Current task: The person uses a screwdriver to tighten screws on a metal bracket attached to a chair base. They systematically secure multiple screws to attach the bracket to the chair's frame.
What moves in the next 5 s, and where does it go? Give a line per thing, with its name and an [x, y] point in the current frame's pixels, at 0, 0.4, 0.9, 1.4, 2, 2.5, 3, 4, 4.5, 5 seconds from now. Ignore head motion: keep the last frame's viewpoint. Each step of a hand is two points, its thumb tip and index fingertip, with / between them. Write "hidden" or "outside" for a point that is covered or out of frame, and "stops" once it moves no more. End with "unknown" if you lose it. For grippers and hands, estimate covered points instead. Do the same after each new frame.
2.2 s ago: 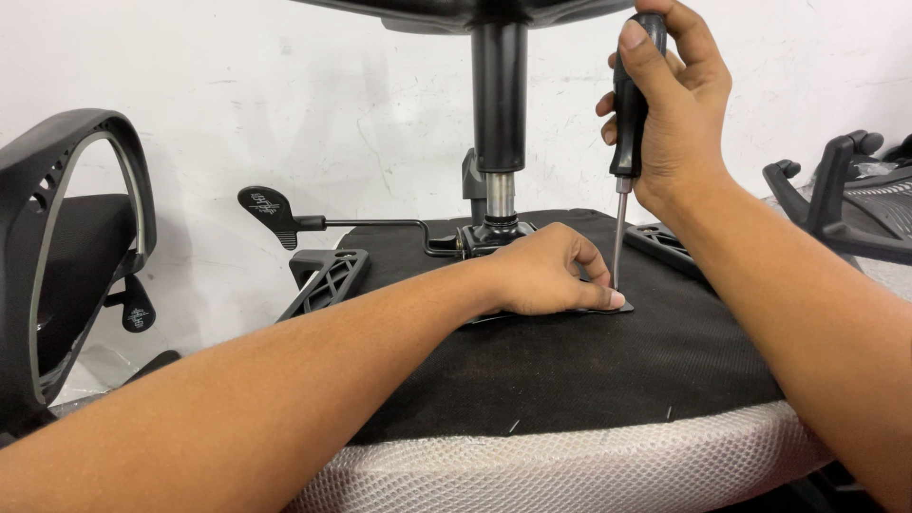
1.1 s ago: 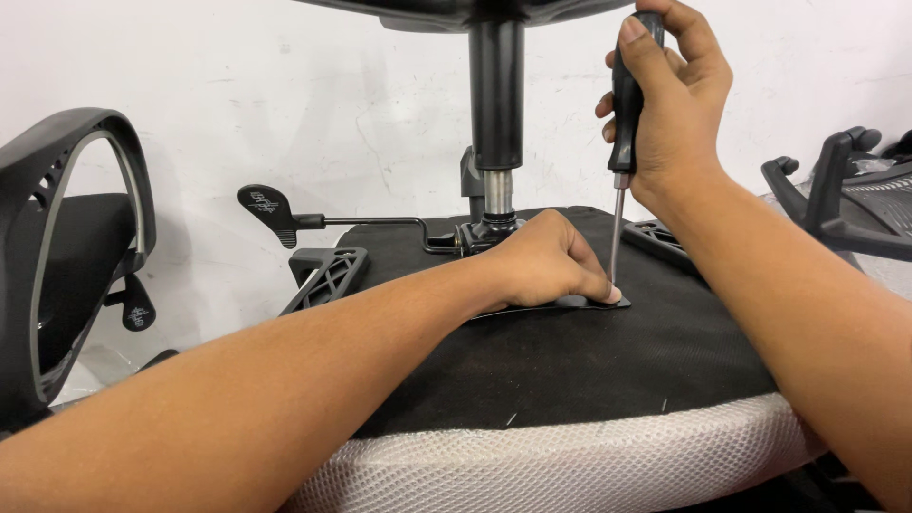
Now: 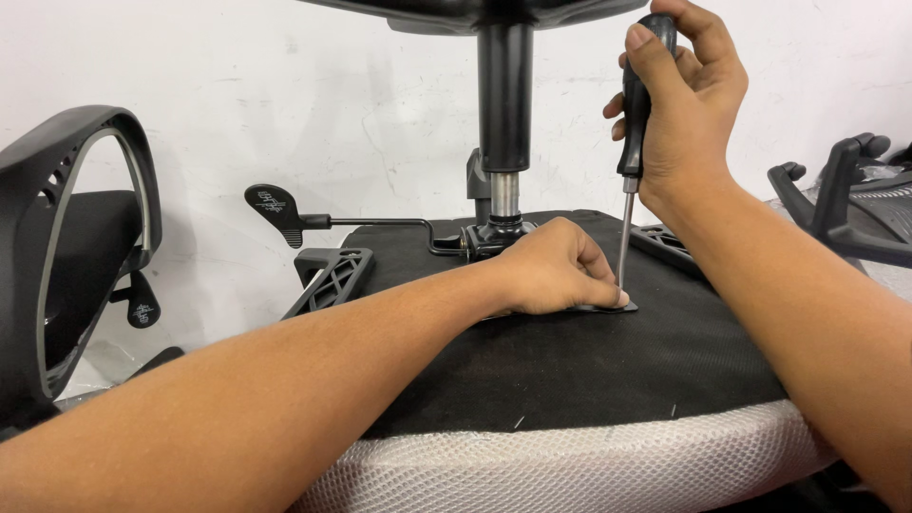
right hand: [627, 39]/[650, 10] [669, 24]/[653, 6] [673, 21]/outside [657, 35]/[658, 17] [675, 20]/[647, 15] [671, 34]/[656, 6] [676, 30]/[662, 3] [696, 30]/[675, 8] [691, 25]/[665, 1] [690, 30]/[660, 3]

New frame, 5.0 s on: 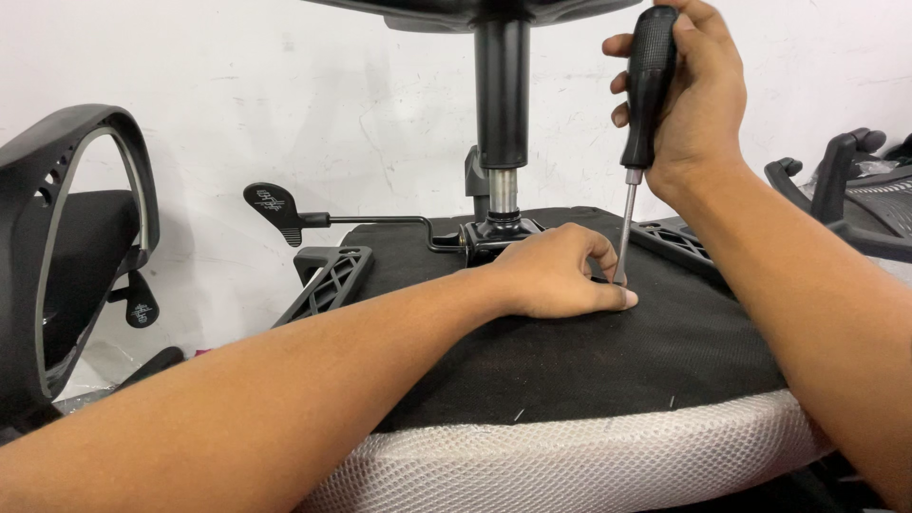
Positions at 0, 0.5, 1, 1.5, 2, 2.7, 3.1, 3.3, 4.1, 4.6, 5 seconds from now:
left hand: [635, 306]/[608, 290] [631, 307]/[594, 298] [618, 306]/[599, 300] [626, 304]/[599, 303] [612, 298]/[611, 296] [626, 306]/[594, 305] [640, 306]/[586, 300] [637, 308]/[589, 301] [645, 293]/[582, 303] [630, 302]/[592, 296] [628, 304]/[589, 297]
right hand: [684, 28]/[654, 1] [685, 22]/outside [675, 29]/[665, 3] [677, 13]/[656, 7] [645, 33]/[666, 10] [667, 34]/[633, 30] [669, 31]/[632, 21] [671, 29]/[653, 10] [670, 29]/[635, 34] [669, 29]/[623, 20] [658, 32]/[628, 28]

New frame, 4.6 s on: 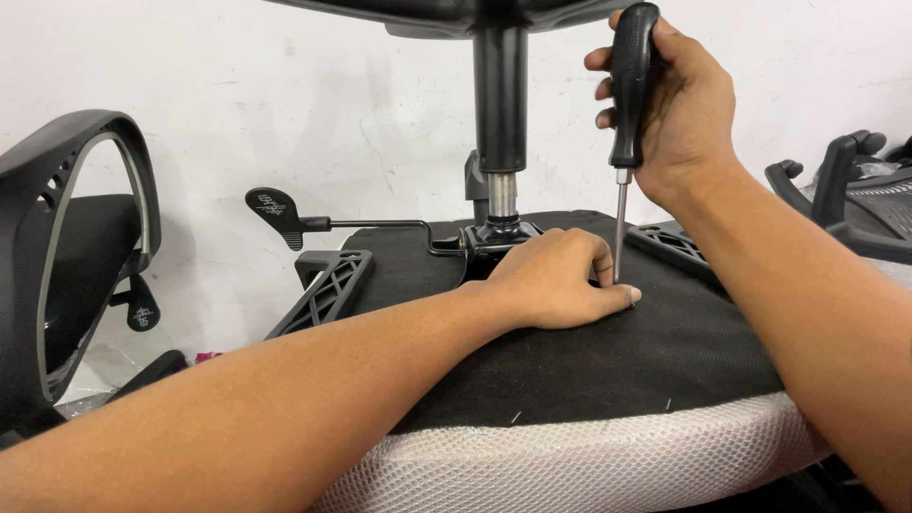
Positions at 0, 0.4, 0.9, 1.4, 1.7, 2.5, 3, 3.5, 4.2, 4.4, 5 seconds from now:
black-handled screwdriver: [627, 147] [628, 151] [633, 150] [628, 150] [633, 147] [638, 144] [640, 147] [636, 150] [639, 146] [635, 145] [665, 143]
left hand: [628, 304]/[591, 298] [626, 306]/[588, 299] [621, 306]/[613, 302] [634, 309]/[599, 289] [625, 303]/[616, 291] [628, 300]/[621, 292] [636, 308]/[600, 305] [644, 310]/[598, 311] [629, 303]/[622, 297] [642, 308]/[598, 303] [630, 309]/[612, 303]
right hand: [666, 32]/[620, 23] [655, 35]/[625, 31] [665, 41]/[630, 34] [669, 38]/[628, 31] [657, 13]/[648, 20] [715, 7]/[662, 10] [665, 19]/[674, 10] [684, 12]/[636, 32] [667, 12]/[649, 25] [674, 11]/[629, 43] [736, 14]/[698, 43]

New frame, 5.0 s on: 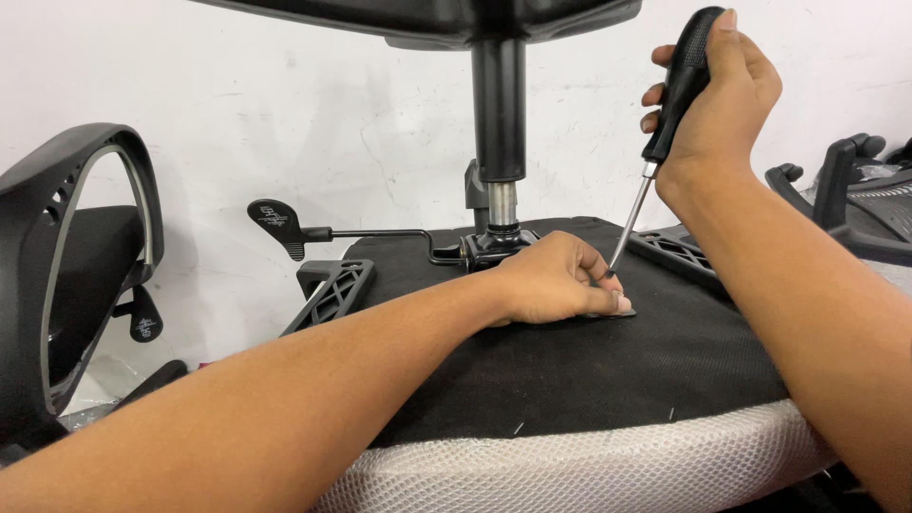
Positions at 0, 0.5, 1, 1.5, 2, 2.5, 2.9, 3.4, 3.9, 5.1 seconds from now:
black-handled screwdriver: [660, 145] [665, 147] [631, 194] [579, 241] [584, 231] [537, 243] [542, 249] [555, 249] [602, 182] [552, 149]
office chair seat with metal bracket and base: [502, 251] [502, 251] [502, 251] [502, 251] [491, 251] [489, 227] [492, 211] [497, 216] [497, 235] [497, 229]
left hand: [628, 311]/[610, 306] [621, 281]/[579, 311] [507, 238]/[486, 260] [393, 212]/[399, 235] [378, 140]/[390, 159] [444, 152]/[471, 167] [447, 140]/[476, 163] [452, 145]/[474, 165] [448, 164]/[459, 164] [471, 151]/[472, 201]
right hand: [728, 16]/[690, 45] [754, 27]/[712, 53] [648, 140]/[648, 154] [548, 171]/[546, 188] [541, 169]/[541, 190] [523, 164]/[516, 183] [545, 169]/[534, 187] [552, 165]/[546, 181] [624, 113]/[622, 126] [576, 62]/[558, 75]

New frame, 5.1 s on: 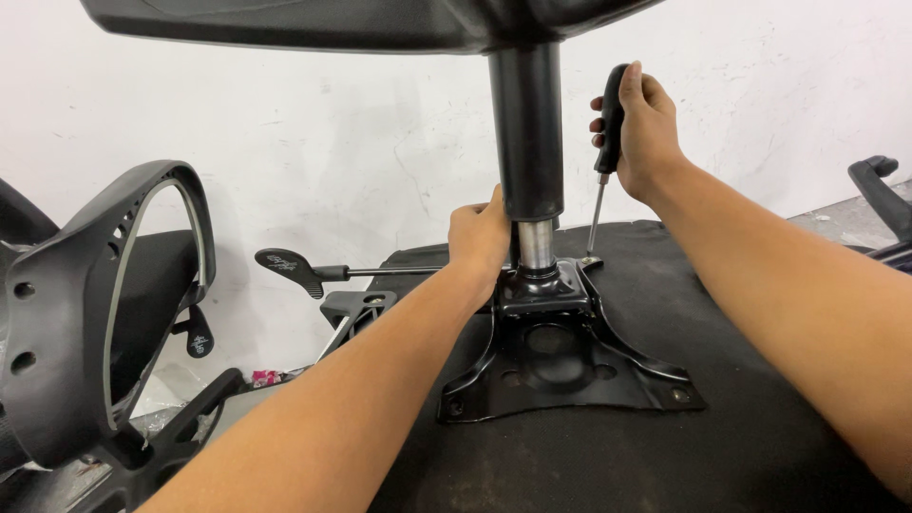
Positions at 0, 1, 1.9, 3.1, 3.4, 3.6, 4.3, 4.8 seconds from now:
left hand: [511, 179]/[513, 233] [514, 178]/[512, 234] [511, 176]/[521, 231] [512, 177]/[523, 230] [512, 176]/[530, 222] stops
right hand: [635, 65]/[612, 79] [604, 73]/[623, 82] [604, 76]/[626, 83] [601, 96]/[607, 62] [593, 103]/[611, 71] [596, 98]/[600, 65] [602, 88]/[594, 70] [607, 87]/[609, 58]

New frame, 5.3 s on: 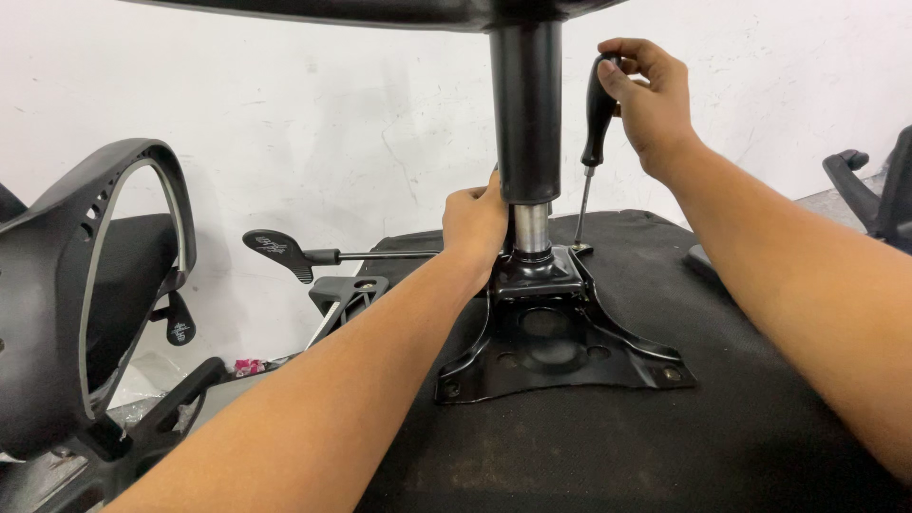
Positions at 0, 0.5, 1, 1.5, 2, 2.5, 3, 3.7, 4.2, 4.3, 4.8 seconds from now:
right hand: [600, 67]/[599, 51] [592, 69]/[594, 50] [595, 73]/[590, 56] [599, 73]/[602, 48] [593, 81]/[600, 57] [582, 86]/[596, 54] [591, 88]/[601, 53] [589, 90]/[602, 61] [587, 81]/[595, 55] [588, 77]/[590, 49] [592, 74]/[590, 49]

